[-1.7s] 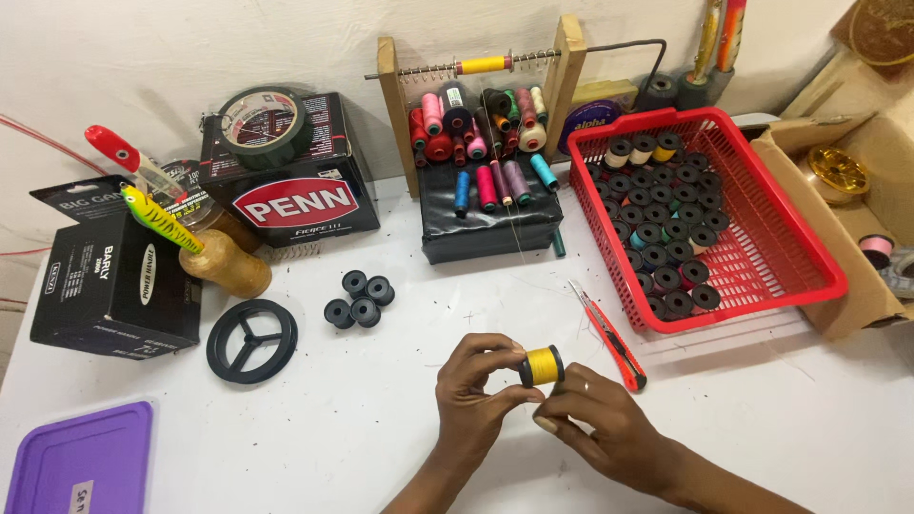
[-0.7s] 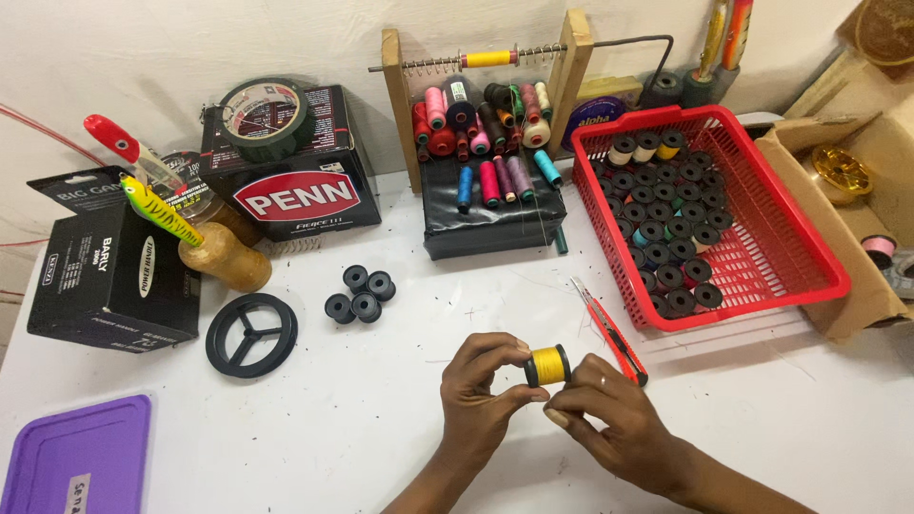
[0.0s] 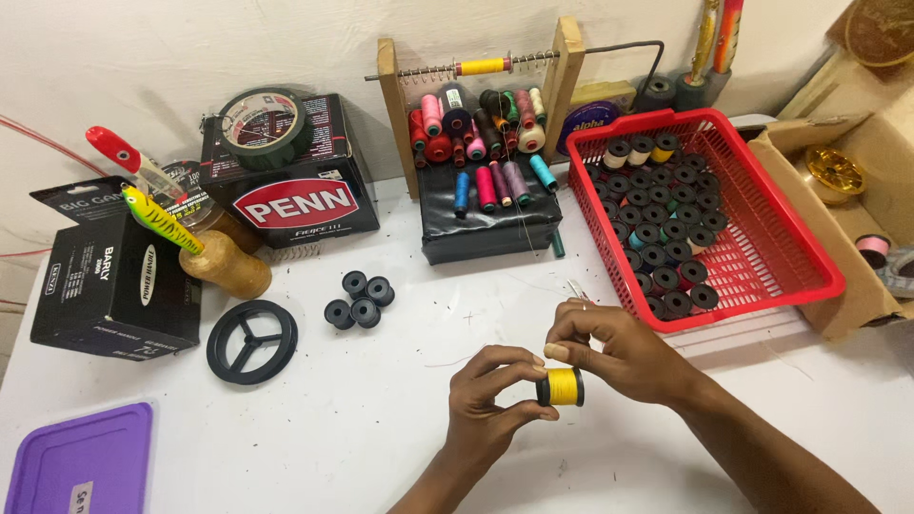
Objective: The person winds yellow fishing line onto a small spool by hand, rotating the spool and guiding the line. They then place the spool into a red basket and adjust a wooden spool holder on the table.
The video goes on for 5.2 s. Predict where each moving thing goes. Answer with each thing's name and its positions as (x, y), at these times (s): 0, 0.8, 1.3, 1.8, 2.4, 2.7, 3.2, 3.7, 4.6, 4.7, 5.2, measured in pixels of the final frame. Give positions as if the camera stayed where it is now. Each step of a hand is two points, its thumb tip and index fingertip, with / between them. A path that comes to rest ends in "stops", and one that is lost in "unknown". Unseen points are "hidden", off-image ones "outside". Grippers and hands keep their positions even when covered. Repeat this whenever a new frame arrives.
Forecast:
small black spool of yellow line: (561, 387) (562, 388) (513, 346) (541, 372) (519, 352) (529, 358) (546, 380) (524, 350) (552, 373) stops
left hand: (560, 410)/(544, 375) (560, 414)/(544, 371) (511, 364)/(496, 339) (543, 389)/(528, 353) (513, 370)/(506, 340) (528, 375)/(511, 344) (540, 398)/(531, 360) (523, 368)/(507, 337) (542, 381)/(541, 367) (550, 388)/(534, 352) (551, 389)/(540, 354)
right hand: (549, 349)/(550, 362) (553, 362)/(555, 361) (520, 372)/(522, 375) (541, 355)/(541, 355) (516, 382)/(507, 369) (530, 389)/(536, 391) (531, 329)/(532, 337) (532, 396)/(539, 400) (543, 341)/(549, 353) (546, 345)/(546, 346) (550, 343)/(554, 345)

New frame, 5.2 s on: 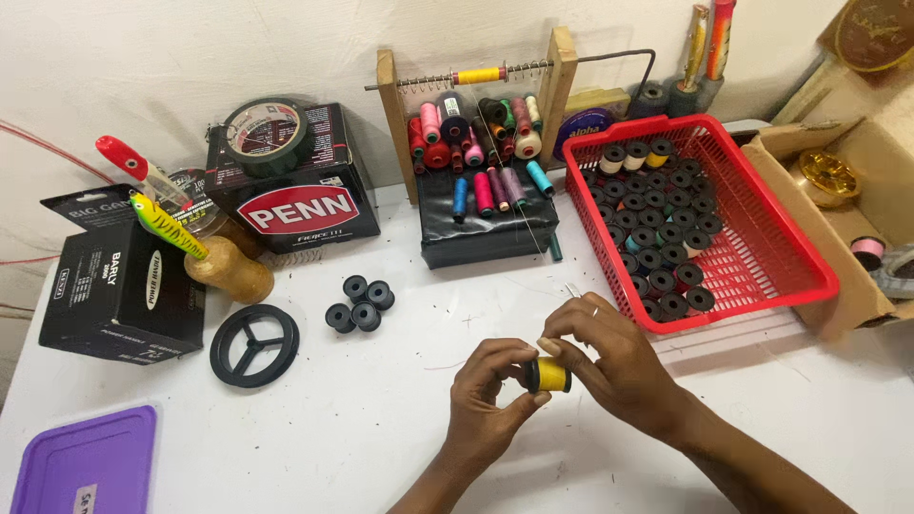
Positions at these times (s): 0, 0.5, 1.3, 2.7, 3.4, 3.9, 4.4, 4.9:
small black spool of yellow line: (550, 374) (557, 383) (531, 357) (538, 366) (542, 370) (526, 353) (540, 367) (534, 355)
left hand: (547, 390)/(536, 355) (556, 404)/(544, 364) (536, 381)/(519, 342) (534, 385)/(521, 347) (536, 389)/(525, 349) (524, 372)/(510, 339) (536, 384)/(528, 352) (527, 370)/(519, 339)
right hand: (545, 344)/(549, 347) (546, 343)/(547, 347) (539, 363)/(547, 361) (535, 359)/(524, 359) (528, 336)/(528, 343) (533, 394)/(536, 396) (531, 333)/(535, 343) (546, 401)/(545, 401)

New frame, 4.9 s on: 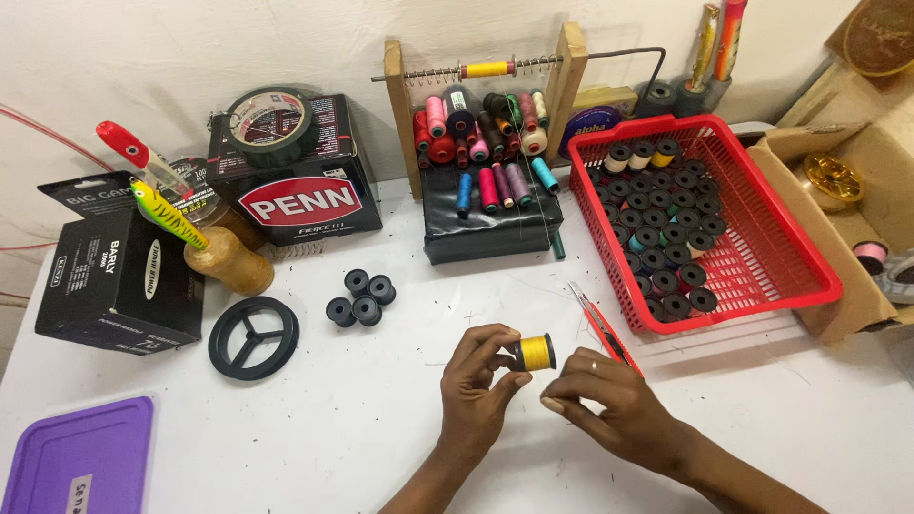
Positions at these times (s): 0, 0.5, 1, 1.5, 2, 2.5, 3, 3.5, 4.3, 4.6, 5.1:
small black spool of yellow line: (536, 353) (552, 381) (533, 358) (550, 377) (524, 350) (544, 363) (538, 358) (530, 367) (510, 349) (529, 365) (527, 365)
left hand: (529, 368)/(521, 337) (546, 391)/(542, 361) (524, 373)/(522, 345) (541, 390)/(540, 361) (518, 370)/(511, 343) (532, 372)/(532, 359) (533, 374)/(520, 339) (529, 380)/(523, 353) (510, 363)/(500, 339) (529, 379)/(523, 354) (531, 383)/(520, 350)
right hand: (547, 399)/(546, 399) (550, 350)/(548, 353) (548, 398)/(550, 401) (546, 345)/(550, 356) (537, 382)/(543, 389) (559, 358)/(557, 355) (555, 359)/(555, 356) (549, 357)/(555, 354) (532, 383)/(536, 384) (547, 362)/(552, 362) (539, 354)/(531, 357)

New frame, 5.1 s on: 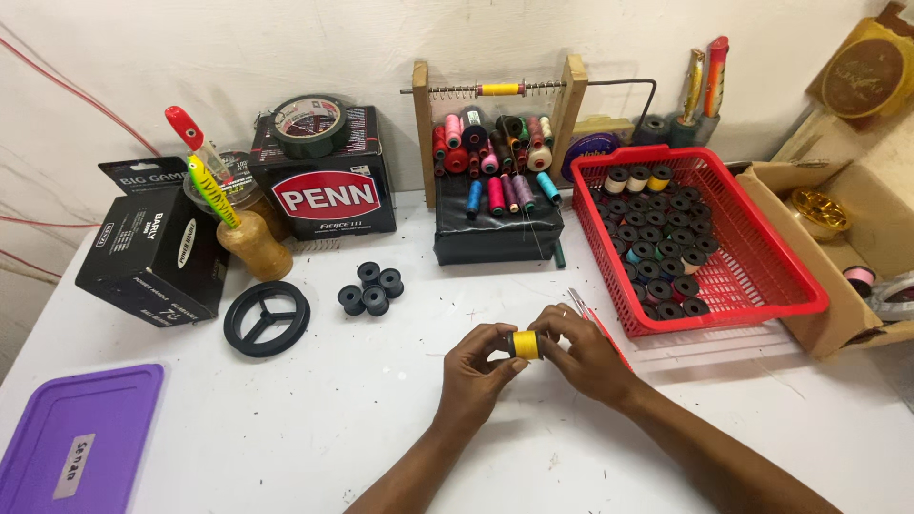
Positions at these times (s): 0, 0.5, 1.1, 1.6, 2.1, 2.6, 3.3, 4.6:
small black spool of yellow line: (524, 344) (522, 343) (519, 343) (521, 344) (539, 363) (512, 341) (532, 353) (528, 344)
left hand: (526, 361)/(517, 331) (524, 357)/(517, 330) (521, 357)/(512, 328) (525, 359)/(512, 330) (541, 378)/(529, 353) (510, 343)/(500, 341) (530, 359)/(528, 327) (517, 348)/(517, 336)
right hand: (536, 339)/(528, 343) (537, 349)/(543, 349) (532, 349)/(527, 354) (541, 356)/(540, 355) (544, 322)/(540, 323) (530, 370)/(527, 368) (543, 331)/(538, 342) (539, 331)/(533, 348)

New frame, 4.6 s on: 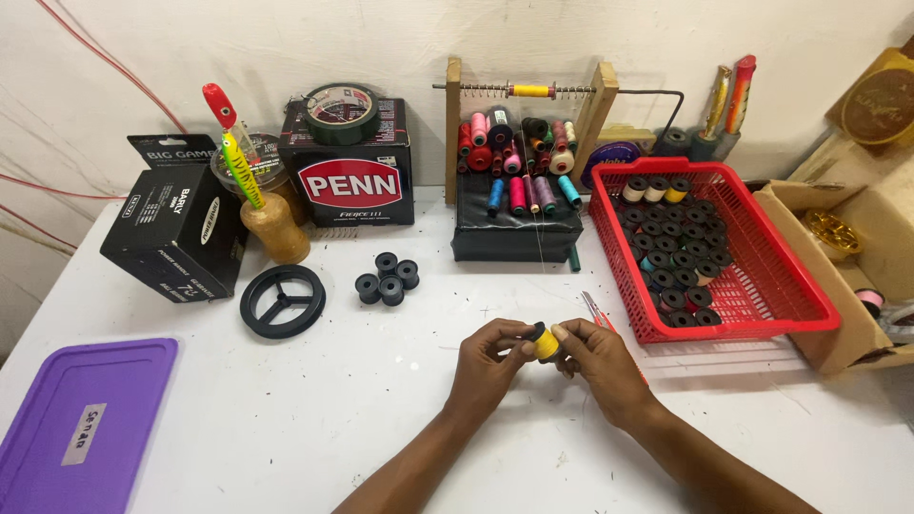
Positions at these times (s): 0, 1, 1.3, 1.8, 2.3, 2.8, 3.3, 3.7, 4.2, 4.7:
small black spool of yellow line: (543, 341) (531, 333) (554, 357) (537, 341) (544, 343) (555, 360) (537, 336) (560, 366) (532, 333) (554, 357)
left hand: (533, 344)/(533, 333) (527, 345)/(513, 331) (553, 372)/(542, 338) (536, 356)/(524, 326) (544, 358)/(532, 326) (553, 373)/(547, 337) (539, 352)/(525, 317) (556, 379)/(553, 341) (532, 347)/(517, 325) (554, 373)/(549, 337)
right hand: (554, 329)/(547, 346) (536, 368)/(534, 374) (556, 336)/(556, 334) (531, 351)/(528, 356) (555, 337)/(556, 339) (550, 330)/(542, 335) (541, 366)/(537, 364) (559, 328)/(555, 332) (530, 365)/(528, 363) (559, 334)/(557, 335)

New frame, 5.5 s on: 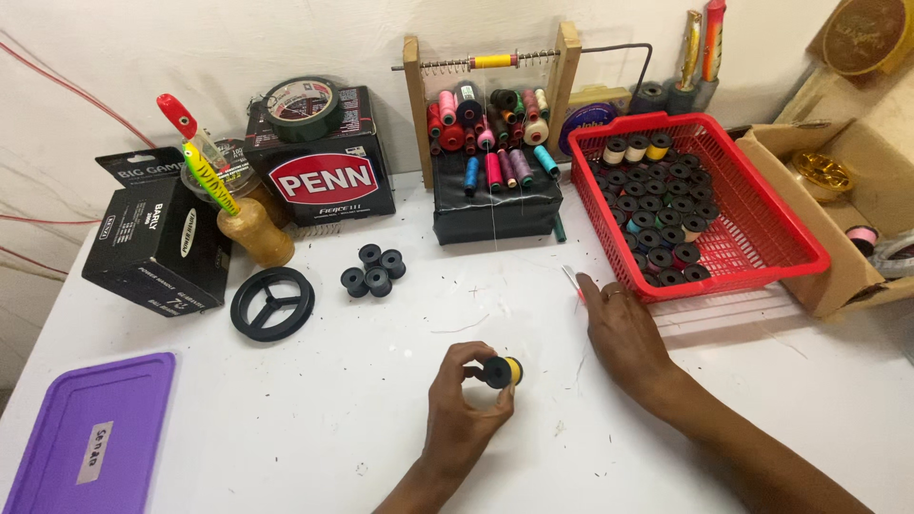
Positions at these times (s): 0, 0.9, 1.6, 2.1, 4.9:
small black spool of yellow line: (501, 373) (485, 364) (479, 354) (480, 354) (660, 159)
red utility knife: (577, 288) (556, 356) (551, 378) (537, 368) (533, 365)
left hand: (505, 389)/(493, 355) (490, 379)/(479, 368) (482, 368)/(469, 363) (483, 370)/(473, 364) unknown
right hand: (612, 311)/(585, 277) (512, 323)/(518, 337) (505, 353)/(524, 356) (513, 336)/(527, 358) (655, 173)/(672, 143)

